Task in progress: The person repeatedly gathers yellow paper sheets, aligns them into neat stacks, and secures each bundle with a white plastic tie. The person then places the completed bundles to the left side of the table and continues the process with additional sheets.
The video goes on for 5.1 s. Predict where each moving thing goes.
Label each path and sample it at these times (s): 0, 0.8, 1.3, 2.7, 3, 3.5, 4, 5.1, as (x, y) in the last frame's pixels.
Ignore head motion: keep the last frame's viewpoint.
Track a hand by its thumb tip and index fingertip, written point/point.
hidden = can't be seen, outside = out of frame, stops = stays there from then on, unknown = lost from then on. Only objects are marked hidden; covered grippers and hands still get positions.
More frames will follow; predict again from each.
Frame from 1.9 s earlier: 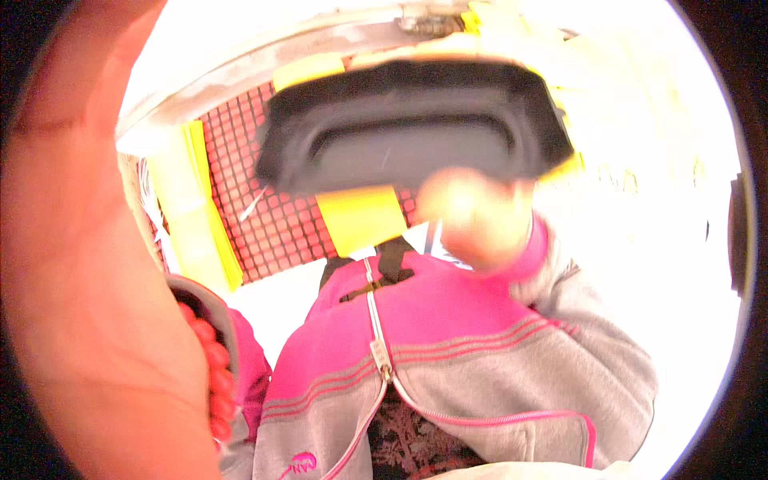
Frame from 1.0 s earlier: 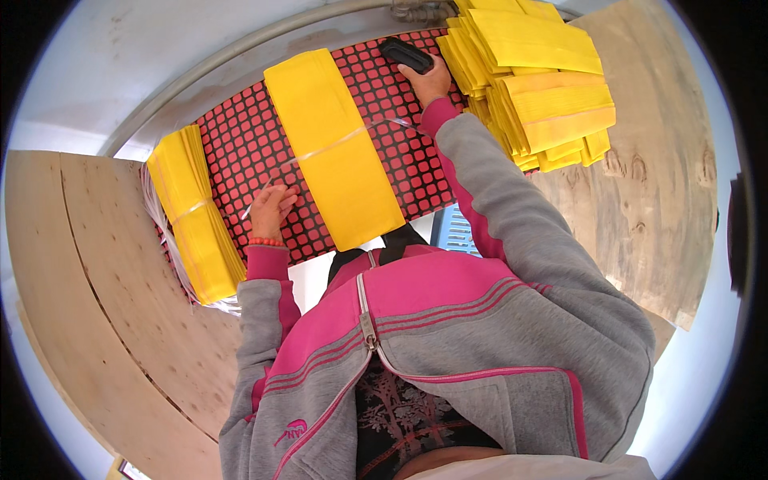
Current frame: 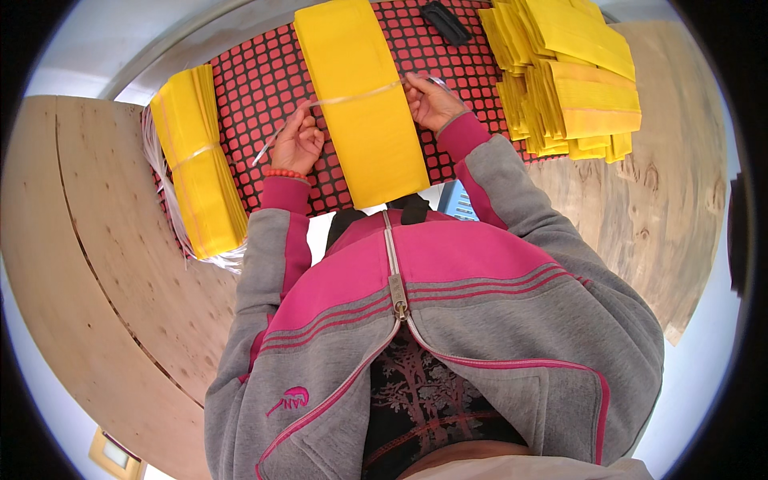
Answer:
thick stack of yellow paper sheets: (360, 98) (360, 98) (360, 98) (362, 97) (364, 96) (364, 96) (357, 87) (346, 124)
white plastic tie: (358, 95) (358, 86) (357, 86) (361, 92) (362, 90) (361, 90) (356, 85) (383, 82)
left hand: (296, 113)/(308, 102) (291, 109)/(302, 108) (285, 110)/(293, 114) (315, 98)/(322, 102) (323, 94)/(331, 97) (323, 92)/(336, 89) (312, 73)/(329, 65) (318, 127)/(331, 129)
right hand: (411, 74)/(405, 79) (424, 68)/(424, 69) (424, 65)/(419, 67) (400, 76)/(406, 76) (401, 77)/(404, 76) (400, 77)/(404, 76) (392, 63)/(397, 61) (394, 68)/(398, 71)

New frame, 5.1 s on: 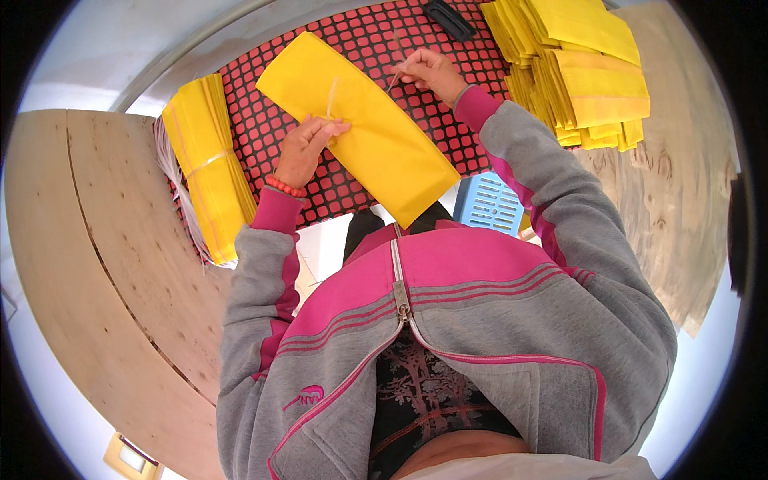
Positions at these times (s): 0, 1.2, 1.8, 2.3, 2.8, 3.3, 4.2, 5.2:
white plastic tie: (391, 82) (332, 121) (331, 122) (330, 122) (323, 107) (343, 107) (343, 121) (339, 121)
left hand: (331, 127)/(343, 128) (335, 113)/(344, 113) (336, 123)/(340, 116) (335, 118)/(344, 120) (321, 110)/(340, 115) (332, 114)/(340, 113) (337, 124)/(339, 112) (318, 143)/(318, 150)
right hand: (401, 67)/(405, 70) (338, 127)/(340, 121) (336, 130)/(333, 124) (343, 104)/(341, 92) (349, 113)/(358, 112) (348, 122)/(348, 119) (338, 104)/(345, 105) (351, 83)/(362, 87)

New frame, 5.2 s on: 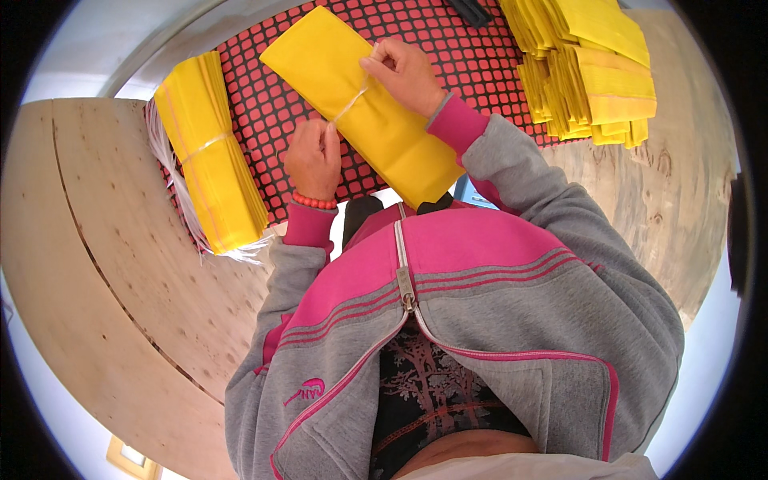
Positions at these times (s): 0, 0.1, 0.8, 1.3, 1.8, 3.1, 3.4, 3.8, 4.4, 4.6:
white plastic tie: (352, 103) (355, 96) (350, 108) (350, 96) (362, 83) (362, 75) (376, 85) (366, 89) stops
left hand: (328, 126)/(328, 133) (327, 110)/(332, 121) (325, 109)/(330, 125) (344, 73)/(344, 92) (352, 81)/(357, 82) (364, 91)/(362, 92) stops
right hand: (365, 64)/(376, 68) (357, 62)/(368, 72) (358, 85)/(369, 80) (359, 101)/(363, 91) (365, 78)/(369, 80) (383, 88)/(387, 83) (390, 89)/(400, 85) (364, 87)/(378, 90) (377, 91)/(383, 91) (376, 94)/(383, 93)

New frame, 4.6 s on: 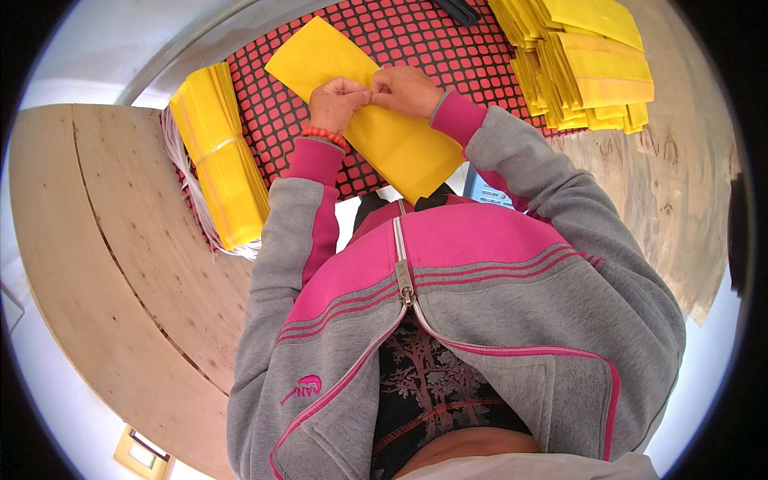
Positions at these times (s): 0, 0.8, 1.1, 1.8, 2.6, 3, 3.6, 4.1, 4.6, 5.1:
thick stack of yellow paper sheets: (367, 107) (367, 107) (367, 107) (367, 107) (367, 107) (367, 107) (365, 97) (421, 55) (384, 76) (190, 144)
white plastic tie: (370, 95) (368, 84) (367, 87) (365, 87) (364, 90) (362, 94) (361, 93) (419, 51) (371, 62) (163, 133)
left hand: (365, 94)/(363, 91) (365, 87)/(365, 85) (359, 85)/(355, 85) (359, 85)/(354, 86) (357, 97)/(352, 100) (344, 107)/(337, 107) (339, 114)/(363, 115) (401, 80)/(415, 79) (367, 97)/(387, 87) (202, 230)/(204, 195)
right hand: (374, 96)/(381, 95) (368, 87)/(366, 81) (370, 86)/(362, 83) (367, 84)/(364, 79) (371, 82)/(373, 75) (379, 76)/(381, 67) (383, 128)/(394, 93) (443, 79)/(448, 53) (425, 87)/(408, 77) (225, 141)/(216, 132)

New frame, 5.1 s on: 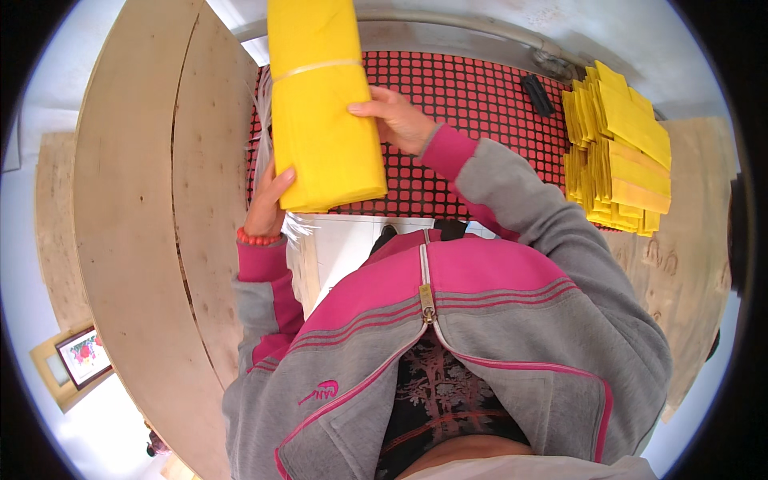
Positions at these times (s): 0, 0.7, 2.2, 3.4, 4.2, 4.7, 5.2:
thick stack of yellow paper sheets: (322, 94) (299, 121) (294, 113) stops
white plastic tie: (317, 67) (298, 112) stops
yellow sheets with orange stripes: (638, 179) (638, 179) (638, 179) (638, 179) (624, 173) (585, 145) (446, 133)
left hand: (291, 168)/(298, 144) (270, 190)/(277, 179) (247, 173)/(247, 174) (409, 139)/(415, 126) (461, 139)/(467, 129) (491, 110)/(502, 120) (428, 150)/(437, 153)
right hand: (354, 109)/(341, 100) (314, 143)/(314, 138) (389, 185)/(387, 189) (649, 214)/(646, 213) (645, 186)/(642, 185) (628, 142)/(623, 124) (464, 120)/(460, 118)

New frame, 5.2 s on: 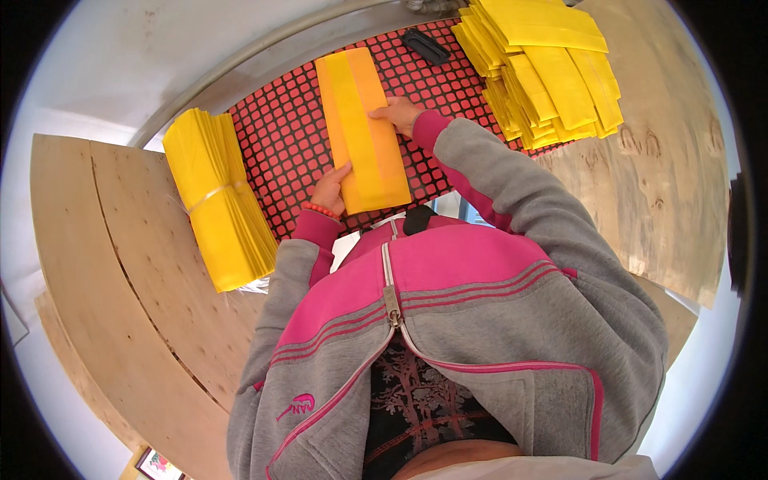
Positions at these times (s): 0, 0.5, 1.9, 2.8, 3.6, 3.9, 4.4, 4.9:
thin batch of plain yellow sheets: (542, 25) (542, 25) (541, 23) (375, 123) (369, 122) (370, 124) (372, 127) (374, 134)
left hand: (346, 160)/(358, 157) (358, 167)/(369, 170) (346, 190)/(349, 201) (357, 152)/(374, 147) (362, 163)/(368, 153) (362, 165)/(368, 159) (352, 177)/(358, 180) (361, 181)/(362, 183)
right hand: (369, 112)/(366, 110) (375, 109)/(385, 99) (566, 21)/(566, 23) (385, 97)/(378, 93) (378, 91)/(373, 91) (379, 95)/(374, 94) (380, 100)/(381, 99) (386, 100)/(388, 93)

